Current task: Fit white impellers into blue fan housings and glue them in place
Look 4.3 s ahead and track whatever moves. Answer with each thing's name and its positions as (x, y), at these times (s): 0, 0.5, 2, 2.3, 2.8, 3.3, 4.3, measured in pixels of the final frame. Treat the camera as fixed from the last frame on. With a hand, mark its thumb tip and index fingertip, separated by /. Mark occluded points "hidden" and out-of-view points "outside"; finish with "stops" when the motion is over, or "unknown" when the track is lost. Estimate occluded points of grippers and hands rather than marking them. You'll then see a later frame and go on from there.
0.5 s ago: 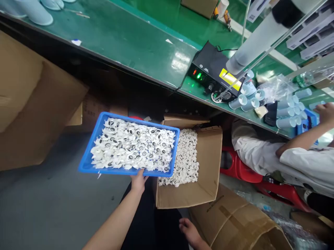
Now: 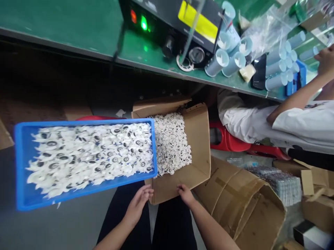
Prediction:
left hand: (149, 191)/(149, 186) (160, 159)/(153, 156) (167, 164)/(165, 165) (171, 162)/(170, 162) (171, 169)/(161, 154) (135, 176)/(112, 162) (165, 152)/(160, 152)
right hand: (174, 187)/(175, 187) (178, 157)/(182, 152) (167, 170)/(172, 161) (169, 169)/(171, 160) (165, 178)/(172, 158) (160, 163)/(159, 153) (171, 156)/(176, 147)

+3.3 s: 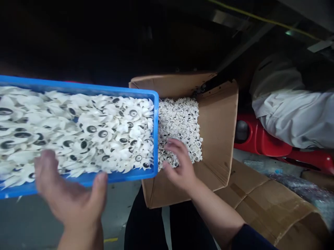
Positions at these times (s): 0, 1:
left hand: (118, 175)/(84, 149) (172, 143)/(166, 142)
right hand: (161, 160)/(161, 144) (178, 148)/(185, 139)

